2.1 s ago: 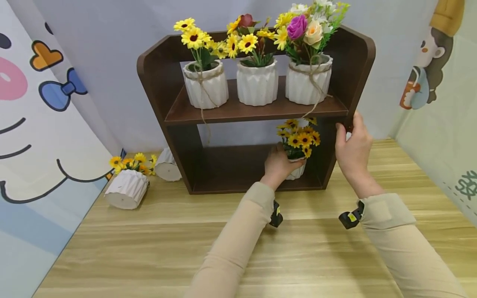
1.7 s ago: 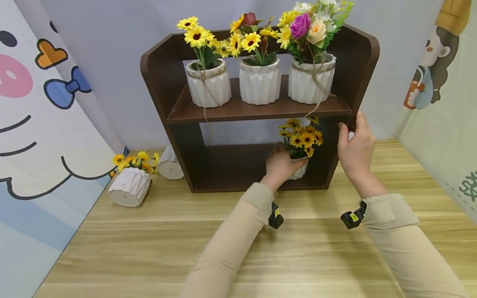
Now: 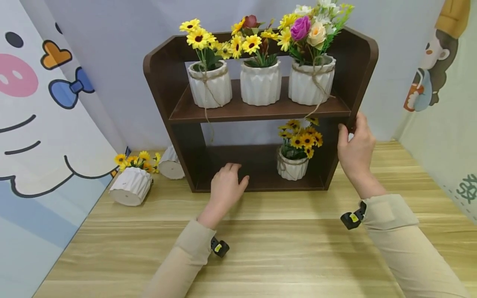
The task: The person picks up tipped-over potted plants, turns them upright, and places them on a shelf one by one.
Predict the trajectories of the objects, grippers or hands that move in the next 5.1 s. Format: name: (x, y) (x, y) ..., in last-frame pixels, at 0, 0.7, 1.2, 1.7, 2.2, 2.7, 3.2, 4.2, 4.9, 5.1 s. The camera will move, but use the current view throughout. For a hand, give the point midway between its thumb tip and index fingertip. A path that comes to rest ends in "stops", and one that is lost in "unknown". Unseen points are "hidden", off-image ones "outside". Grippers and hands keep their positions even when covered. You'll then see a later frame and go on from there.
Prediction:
white pot of yellow sunflowers: (133, 177) (133, 177) (133, 177) (133, 177) (133, 175) (132, 174) (135, 174) (133, 176) (125, 182) (125, 182)
left hand: (242, 170) (207, 178) (177, 179) (153, 171) (148, 172) (142, 174) (141, 174) (132, 179) (123, 181) (124, 177)

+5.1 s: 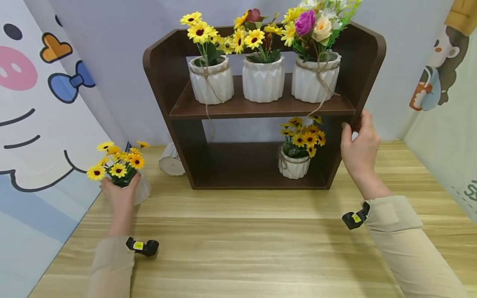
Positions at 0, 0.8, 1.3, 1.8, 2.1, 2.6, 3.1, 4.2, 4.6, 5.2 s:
white pot of yellow sunflowers: (124, 178) (126, 176) (139, 181) (155, 179) (165, 179) (193, 184) (212, 180) (240, 166) (245, 165) (252, 159)
left hand: (124, 173) (130, 175) (142, 177) (162, 176) (170, 176) (196, 182) (212, 181) (238, 163) (243, 163) (248, 156)

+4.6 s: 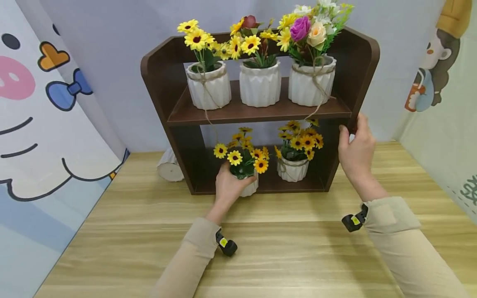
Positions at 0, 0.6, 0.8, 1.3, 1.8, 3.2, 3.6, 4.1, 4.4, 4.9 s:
white pot of yellow sunflowers: (244, 169) (251, 163) (253, 160) stops
left hand: (241, 167) (247, 159) (249, 156) (250, 154) (245, 158) (194, 184) (171, 175) (168, 160) (171, 156) (171, 152)

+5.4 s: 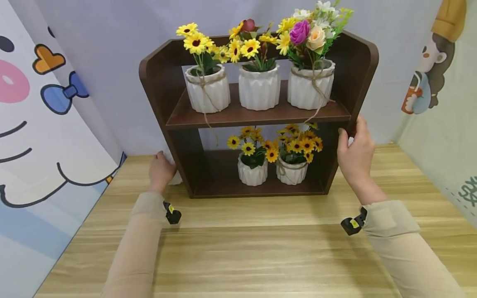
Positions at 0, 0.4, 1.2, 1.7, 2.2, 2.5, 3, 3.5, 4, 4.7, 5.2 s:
white pot with red succulent: (172, 169) (171, 169) (166, 171) (164, 176) (164, 183) (162, 188) (161, 189) (163, 190) (163, 191) (172, 201) (187, 205)
left hand: (170, 157) (171, 159) (164, 164) (161, 166) (164, 178) (161, 186) (159, 185) (163, 178) (163, 180) (172, 190) (187, 193)

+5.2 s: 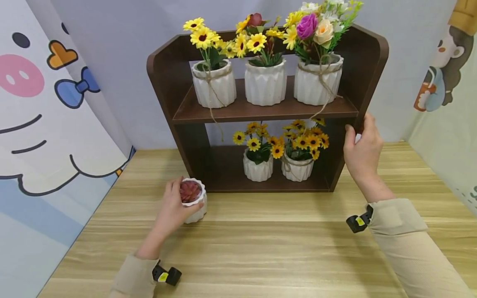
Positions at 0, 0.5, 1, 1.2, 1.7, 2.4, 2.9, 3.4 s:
white pot with red succulent: (192, 199) (211, 195) (223, 185) (226, 182) (225, 179) (226, 170) (227, 165) (227, 165)
left hand: (192, 188) (210, 185) (221, 175) (224, 171) (222, 168) (224, 159) (225, 155) (225, 155)

